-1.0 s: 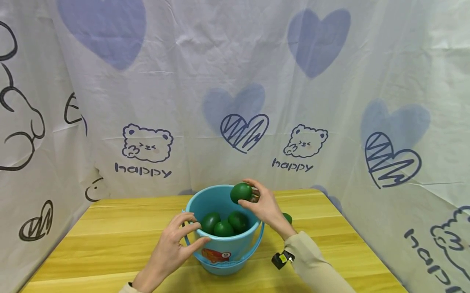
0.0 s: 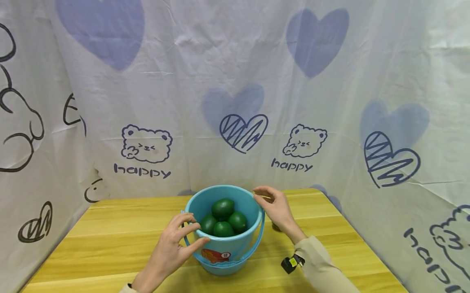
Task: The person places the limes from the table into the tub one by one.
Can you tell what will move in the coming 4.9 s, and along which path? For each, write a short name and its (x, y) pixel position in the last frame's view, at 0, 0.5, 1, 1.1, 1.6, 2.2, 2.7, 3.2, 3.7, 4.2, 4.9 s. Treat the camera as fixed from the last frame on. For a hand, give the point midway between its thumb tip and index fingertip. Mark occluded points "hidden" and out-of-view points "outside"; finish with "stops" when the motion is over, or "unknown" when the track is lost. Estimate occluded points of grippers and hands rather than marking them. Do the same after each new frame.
green lime: (278, 225) (278, 225) (278, 225) (278, 225) (278, 225) (279, 223) (278, 223) (279, 215) (278, 206) (275, 198) (269, 194)
right hand: (252, 190) (262, 196) (274, 201) (277, 203) (279, 209) (274, 214) (272, 217) (271, 210) (268, 201) (266, 193) (263, 188)

